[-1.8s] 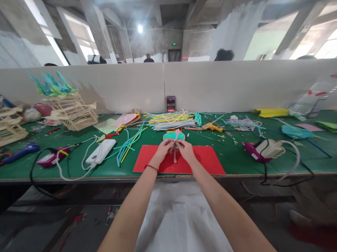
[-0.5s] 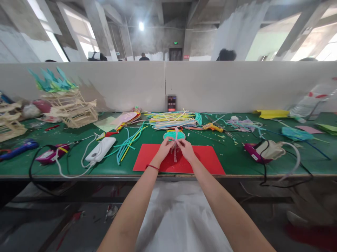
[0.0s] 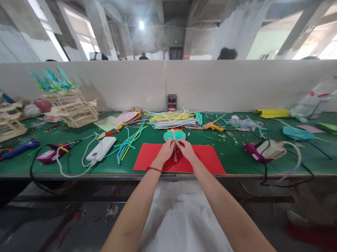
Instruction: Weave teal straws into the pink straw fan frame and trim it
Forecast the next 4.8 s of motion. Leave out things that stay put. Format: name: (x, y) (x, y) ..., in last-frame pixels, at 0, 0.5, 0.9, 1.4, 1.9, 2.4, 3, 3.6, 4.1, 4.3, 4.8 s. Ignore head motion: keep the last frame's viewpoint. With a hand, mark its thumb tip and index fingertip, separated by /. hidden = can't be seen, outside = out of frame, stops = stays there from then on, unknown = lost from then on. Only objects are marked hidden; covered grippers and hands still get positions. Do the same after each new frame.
left hand: (174, 142)/(173, 145) (174, 142)/(175, 145) (174, 142)/(173, 146) (173, 141)/(173, 146) (174, 141)/(173, 145) (173, 141)/(174, 144) (171, 139)/(172, 142) (172, 140)/(173, 143) (174, 141)/(173, 138) (176, 142)/(176, 138) (175, 141)/(175, 140)

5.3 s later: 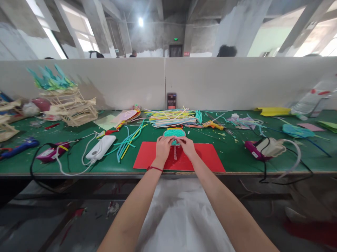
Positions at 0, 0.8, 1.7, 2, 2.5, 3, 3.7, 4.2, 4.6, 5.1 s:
left hand: (173, 140)/(175, 138) (173, 139)/(174, 138) (173, 139)/(175, 143) stops
right hand: (177, 139)/(175, 139) (180, 136)/(178, 136) (178, 138)/(178, 139) (177, 139)/(177, 140) (177, 138)/(178, 139) (177, 138)/(178, 140) (177, 138)/(179, 139) (182, 134)/(179, 138) (181, 136)/(180, 139) (179, 138)/(179, 138)

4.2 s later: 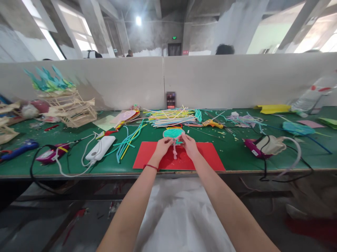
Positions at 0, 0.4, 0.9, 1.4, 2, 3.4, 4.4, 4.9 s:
left hand: (174, 139)/(174, 142) (175, 139)/(175, 142) (177, 139)/(174, 143) (173, 133)/(172, 136) (172, 136)/(173, 139) stops
right hand: (182, 133)/(178, 137) (180, 135)/(179, 139) (179, 138)/(179, 138) (183, 140)/(182, 140) (184, 139)/(182, 139) (177, 140)/(178, 140) (177, 139)/(176, 144) (180, 139)/(177, 139)

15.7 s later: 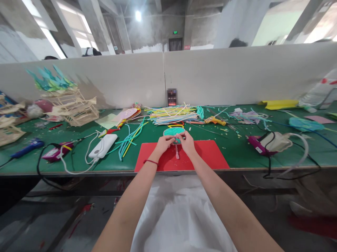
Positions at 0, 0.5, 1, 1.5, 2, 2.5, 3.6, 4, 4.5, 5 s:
left hand: (175, 138)/(177, 139) (177, 137)/(176, 140) (176, 138)/(175, 142) stops

